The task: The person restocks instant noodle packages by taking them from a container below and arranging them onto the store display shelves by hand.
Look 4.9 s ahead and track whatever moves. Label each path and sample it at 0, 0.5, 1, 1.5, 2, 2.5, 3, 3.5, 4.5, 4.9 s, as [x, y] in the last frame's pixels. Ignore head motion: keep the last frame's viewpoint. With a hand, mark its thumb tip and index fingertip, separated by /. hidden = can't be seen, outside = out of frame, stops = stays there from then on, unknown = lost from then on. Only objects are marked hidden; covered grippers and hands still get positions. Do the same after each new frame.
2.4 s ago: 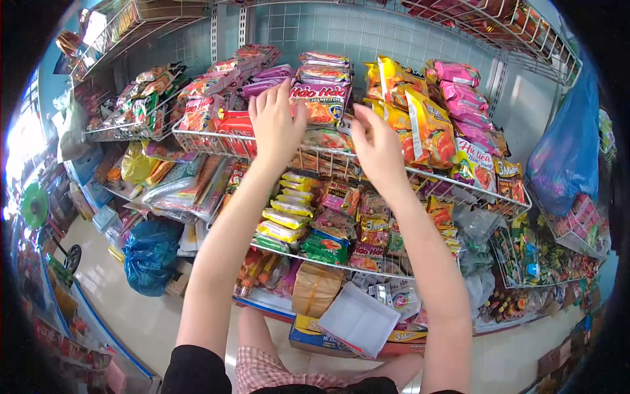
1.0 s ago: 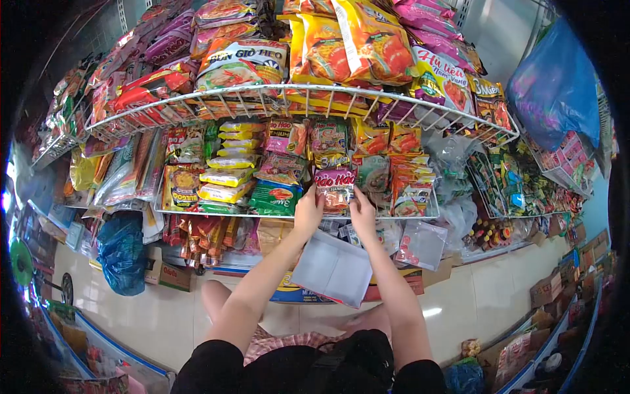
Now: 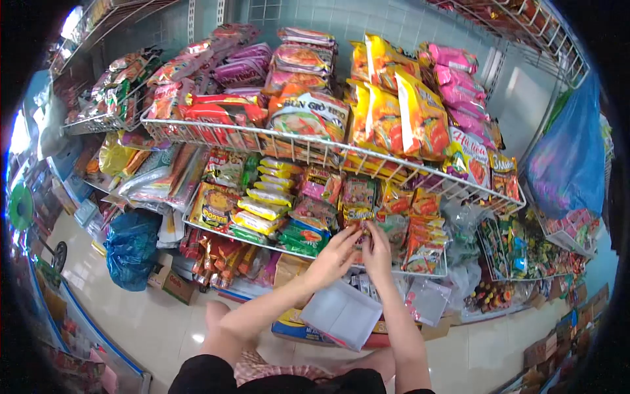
pink Hao Hao noodle packet: [297, 81] [305, 58] [298, 61] [301, 122] [362, 236] [355, 243] [356, 250] stops
pink Hao Hao noodle packet: [301, 59] [301, 59] [301, 59] [301, 59] [301, 59] [301, 59] [301, 59] [297, 67] [371, 215] [364, 214]
left hand: [354, 254]/[359, 232] [291, 51]/[274, 48] [287, 61]/[264, 46] [283, 140]/[253, 93] [349, 251]/[350, 238] [350, 251]/[350, 248] [296, 94]/[288, 69] [291, 72]/[279, 63] [356, 218]/[351, 203] [351, 216]/[346, 204]
right hand: [367, 240]/[370, 224] [316, 50]/[328, 44] [319, 60]/[321, 50] [345, 155]/[338, 120] [390, 270]/[385, 258] [375, 264]/[372, 255] [331, 127]/[328, 110] [311, 65]/[322, 58] [383, 234]/[389, 216] [370, 227]/[376, 216]

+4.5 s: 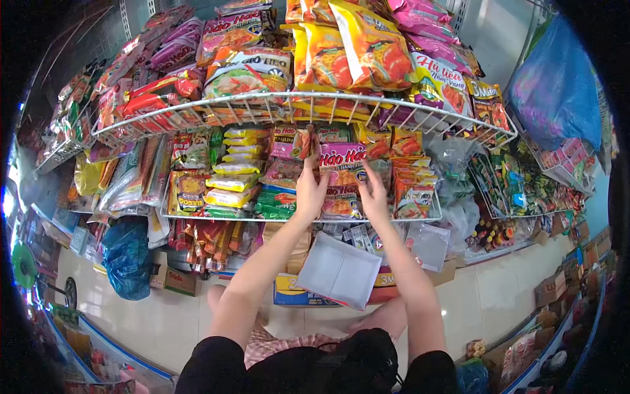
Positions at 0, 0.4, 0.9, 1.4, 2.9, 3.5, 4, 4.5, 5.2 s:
pink Hao Hao noodle packet: [342, 164] [340, 165] [328, 165] [308, 166] hidden hidden hidden hidden hidden
pink Hao Hao noodle packet: [231, 36] [231, 36] [231, 36] [230, 31] [342, 165] [337, 165] stops
pink Hao Hao noodle packet: hidden hidden hidden hidden [241, 24] [241, 24] [241, 24] [234, 26] [225, 28]
left hand: [327, 170]/[318, 156] [326, 170]/[318, 157] [318, 171]/[319, 145] [208, 34]/[193, 33] [328, 179]/[321, 158] [333, 183]/[330, 166] [204, 30]/[205, 8] [227, 30]/[219, 38] [181, 15]/[198, 29]
right hand: [360, 183]/[364, 162] [350, 177]/[354, 165] [325, 162]/[319, 142] [235, 29]/[251, 12] [355, 186]/[359, 166] [343, 189]/[351, 171] [220, 44]/[223, 27] [245, 15]/[263, 8] [245, 7]/[253, 13]

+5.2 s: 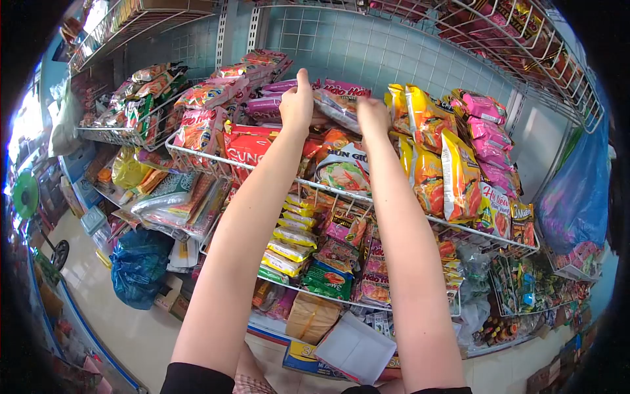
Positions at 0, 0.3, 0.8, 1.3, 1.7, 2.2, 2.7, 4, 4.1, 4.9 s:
pink Hao Hao noodle packet: [337, 107] [336, 104] [359, 275] [385, 282] [383, 275] hidden hidden hidden hidden hidden
pink Hao Hao noodle packet: [346, 93] [346, 93] [346, 93] [346, 93] [346, 93] [346, 93] [340, 99] [420, 272] [407, 282] [384, 268]
left hand: [302, 74]/[309, 94] [330, 82]/[318, 81] [326, 299]/[311, 272] [381, 292]/[375, 270] [375, 290]/[380, 274] [380, 247]/[398, 227] [318, 101]/[315, 99] [395, 292]/[387, 268] [386, 297]/[381, 276] [375, 285]/[380, 271]
right hand: [360, 95]/[361, 101] [346, 87]/[356, 82] [378, 323]/[376, 304] [391, 290]/[393, 278] [385, 287]/[388, 276] [388, 255]/[388, 239] [357, 108]/[368, 99] [445, 307]/[449, 287] [426, 312]/[430, 294] [390, 283]/[396, 270]

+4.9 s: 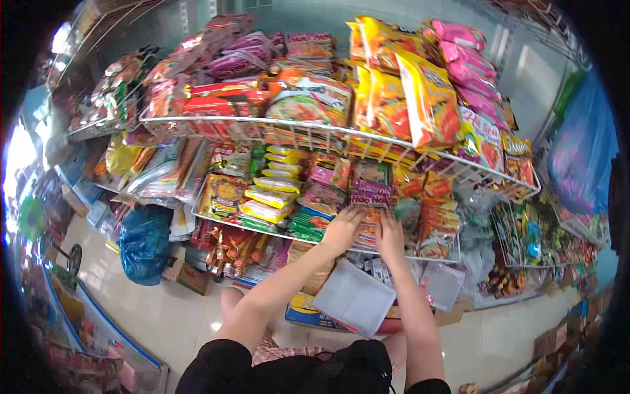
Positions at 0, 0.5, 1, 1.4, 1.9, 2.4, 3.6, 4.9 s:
pink Hao Hao noodle packet: [369, 208] [329, 205] hidden hidden hidden hidden hidden hidden
pink Hao Hao noodle packet: [236, 63] [236, 63] [235, 61] [231, 64] [227, 38] [348, 152] [369, 203] hidden
left hand: [360, 227]/[364, 211] [219, 58]/[212, 40] [222, 62]/[206, 62] [217, 61]/[207, 62] [209, 43]/[199, 21] [337, 184]/[297, 145] [363, 212]/[359, 195] [231, 54]/[223, 43]
right hand: [378, 224]/[383, 210] [253, 87]/[253, 73] [240, 68]/[250, 57] [239, 68]/[250, 58] [250, 24]/[267, 9] [380, 207]/[402, 170] [381, 206]/[387, 191] [249, 50]/[257, 38]

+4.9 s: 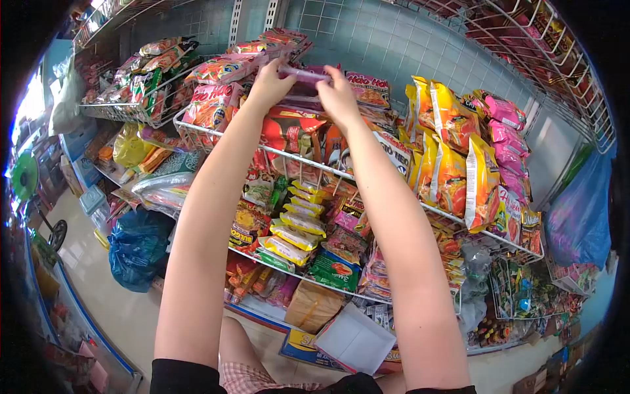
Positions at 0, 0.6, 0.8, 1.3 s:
pink Hao Hao noodle packet: [305, 77] [325, 49] [366, 50] [416, 268]
left hand: [295, 79]/[285, 62] [303, 46]/[292, 26] [337, 50]/[324, 13] [404, 284]/[396, 247]
right hand: [319, 82]/[325, 69] [348, 53]/[368, 34] [400, 68]/[421, 37] [435, 287]/[441, 276]

